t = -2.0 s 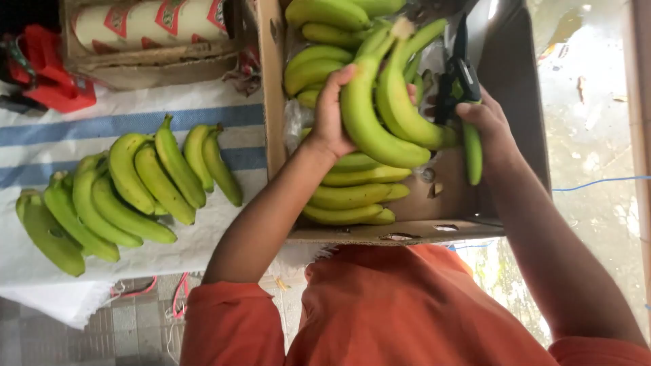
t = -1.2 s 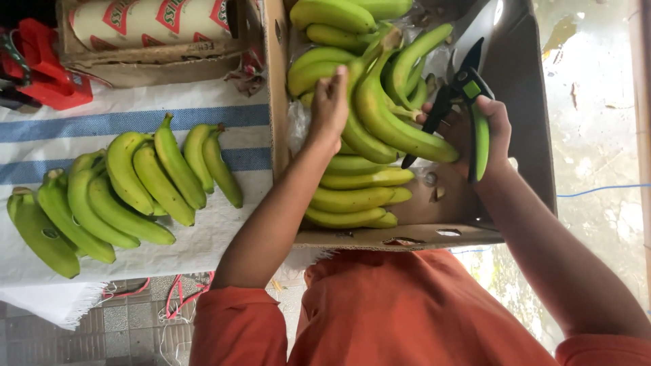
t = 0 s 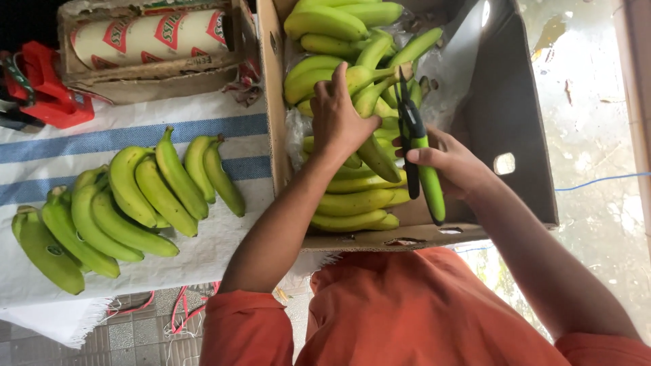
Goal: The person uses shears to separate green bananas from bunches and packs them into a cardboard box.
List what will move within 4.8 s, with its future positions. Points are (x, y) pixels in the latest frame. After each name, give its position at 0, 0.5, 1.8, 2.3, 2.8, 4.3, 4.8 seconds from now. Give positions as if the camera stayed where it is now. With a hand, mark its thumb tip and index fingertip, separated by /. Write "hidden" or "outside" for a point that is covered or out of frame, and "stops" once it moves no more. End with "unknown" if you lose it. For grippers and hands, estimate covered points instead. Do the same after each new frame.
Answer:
black and green pruning shears: (410, 117) (423, 119) (439, 121) (465, 112) (467, 137) (472, 120) (496, 120)
pair of green bananas: (364, 104) (372, 110) (384, 114) (372, 115) (253, 149) (209, 176) (209, 176)
pair of green bananas: (372, 53) (372, 53) (372, 53) (372, 53) (372, 53) (372, 53) (384, 80)
left hand: (379, 119)/(341, 63) (385, 125)/(351, 65) (396, 127)/(374, 69) (387, 115)/(364, 46) (228, 124)/(213, 97) (330, 98)/(359, 75) (392, 104)/(408, 101)
right hand: (411, 154)/(400, 132) (423, 158)/(411, 135) (427, 155)/(433, 141) (489, 129)/(448, 122) (478, 123)/(466, 113) (500, 129)/(458, 121) (520, 130)/(481, 123)

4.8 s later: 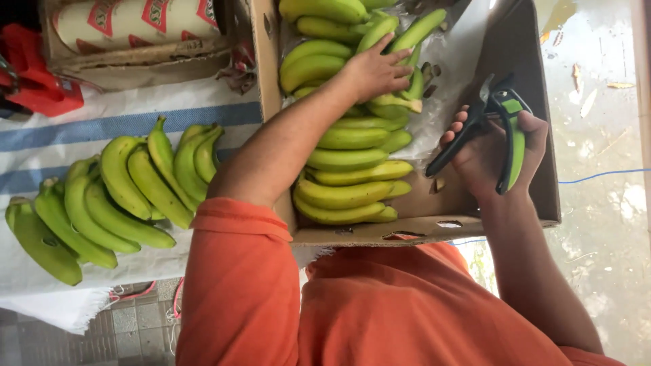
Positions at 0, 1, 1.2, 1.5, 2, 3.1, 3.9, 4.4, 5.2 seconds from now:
black and green pruning shears: (495, 104) (492, 88) (510, 79) (504, 82) (437, 125) (427, 107) stops
pair of green bananas: (381, 61) (358, 92) (360, 103) (360, 99) (359, 113) (361, 121) (361, 119) (366, 122) (368, 125)
left hand: (389, 87)/(407, 84) (333, 64)/(381, 53) (342, 75)/(391, 64) (338, 72)/(386, 60) (347, 80)/(391, 80) (373, 92)/(398, 82) (370, 89)/(395, 78) (380, 94)/(399, 82) (384, 104)/(400, 89)
right hand: (520, 115)/(479, 108) (519, 129)/(449, 93) (538, 120)/(466, 82) (528, 125)/(462, 85) (432, 163)/(425, 117) (429, 143)/(410, 116) (434, 149)/(409, 115) (434, 144)/(406, 117) (430, 132)/(415, 105)

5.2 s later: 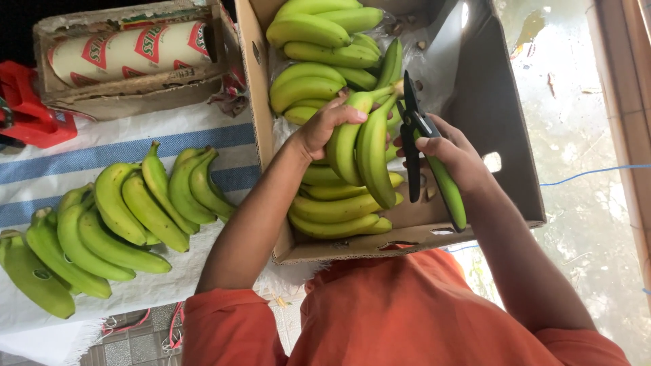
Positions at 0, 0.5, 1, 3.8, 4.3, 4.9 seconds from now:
black and green pruning shears: (418, 124) (421, 128) (421, 125) hidden hidden (483, 108)
pair of green bananas: (359, 142) (365, 144) (370, 143) (96, 232) (150, 218) (171, 206)
left hand: (373, 122)/(387, 107) (375, 121)/(393, 112) (380, 122)/(398, 112) (107, 192)/(108, 163) (155, 182)/(143, 167) (189, 123)/(187, 109)
right hand: (418, 146)/(402, 121) (421, 153)/(409, 118) (418, 148)/(412, 113) unknown

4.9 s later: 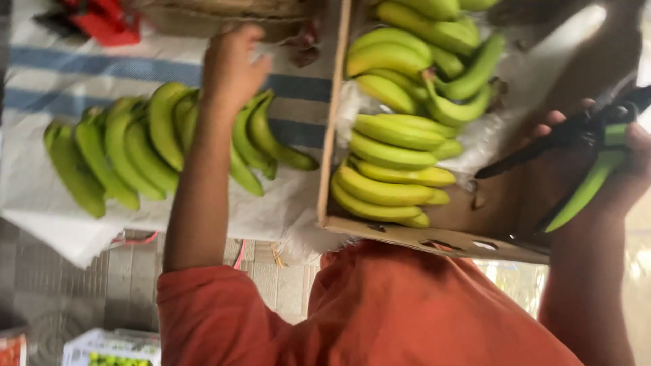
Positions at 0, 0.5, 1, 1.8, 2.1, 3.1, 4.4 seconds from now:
black and green pruning shears: (605, 127) (627, 161) (622, 152) (618, 156) (635, 155) outside (551, 106)
pair of green bananas: (466, 91) (466, 91) (499, 126) (530, 155) (574, 141) (477, 77) (482, 88)
left hand: (263, 59)/(265, 43) (427, 78)/(430, 78) (508, 117)/(507, 102) (626, 115)/(598, 101) (561, 193)/(641, 110) (462, 18)/(516, 45) (478, 32)/(524, 62)
right hand: (631, 130)/(588, 106) (646, 169)/(617, 145) (601, 166)/(607, 138) outside/(600, 140) outside/(624, 122) outside/(617, 82) (544, 141)/(511, 123)

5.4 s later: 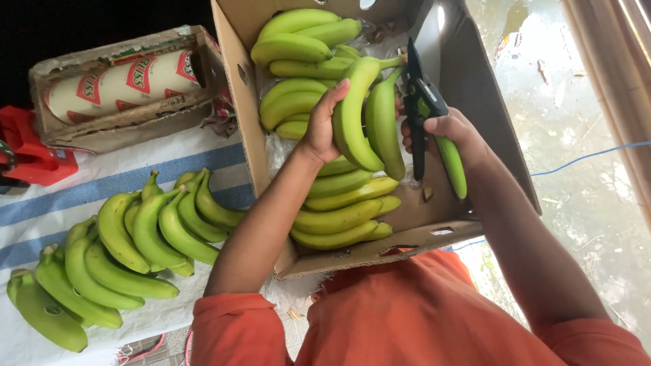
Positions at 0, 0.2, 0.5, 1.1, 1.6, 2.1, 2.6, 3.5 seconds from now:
black and green pruning shears: (422, 100) (424, 101) (431, 94) (431, 99) (415, 96) (412, 94) (411, 93) (437, 87)
pair of green bananas: (366, 117) (368, 118) (365, 113) (345, 113) (356, 117) (358, 115) stops
left hand: (357, 78)/(389, 84) (355, 79)/(386, 85) (332, 76)/(381, 81) (302, 74)/(372, 82) (315, 77)/(380, 83) (317, 76)/(382, 81) (317, 77)/(381, 79) (317, 79)/(372, 75)
right hand: (423, 122)/(404, 119) (424, 126)/(408, 123) (430, 112)/(414, 109) (410, 139)/(415, 85) (384, 140)/(422, 73) (385, 141)/(424, 74) (388, 130)/(425, 81) (411, 126)/(429, 81)

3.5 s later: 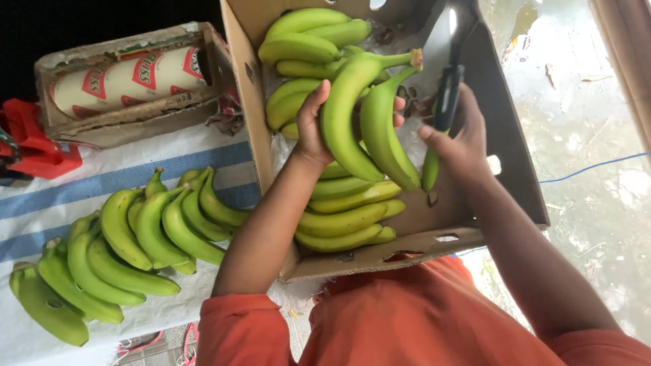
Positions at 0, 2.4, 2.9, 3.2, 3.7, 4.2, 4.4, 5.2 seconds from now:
black and green pruning shears: (447, 94) hidden hidden hidden (456, 106) (485, 85) (485, 83) (475, 86)
pair of green bananas: (363, 117) (68, 281) (95, 274) (95, 265) stops
bunch of green bananas: (339, 183) (339, 183) (339, 183) (339, 183) (339, 183) (339, 183) (339, 183) (362, 171)
left hand: (324, 83)/(381, 81) (17, 261)/(53, 247) (49, 248)/(62, 261) (67, 245)/(71, 254) (177, 131)/(174, 118) (296, 84)/(295, 83) (322, 163)/(321, 138) (368, 209)/(367, 142)

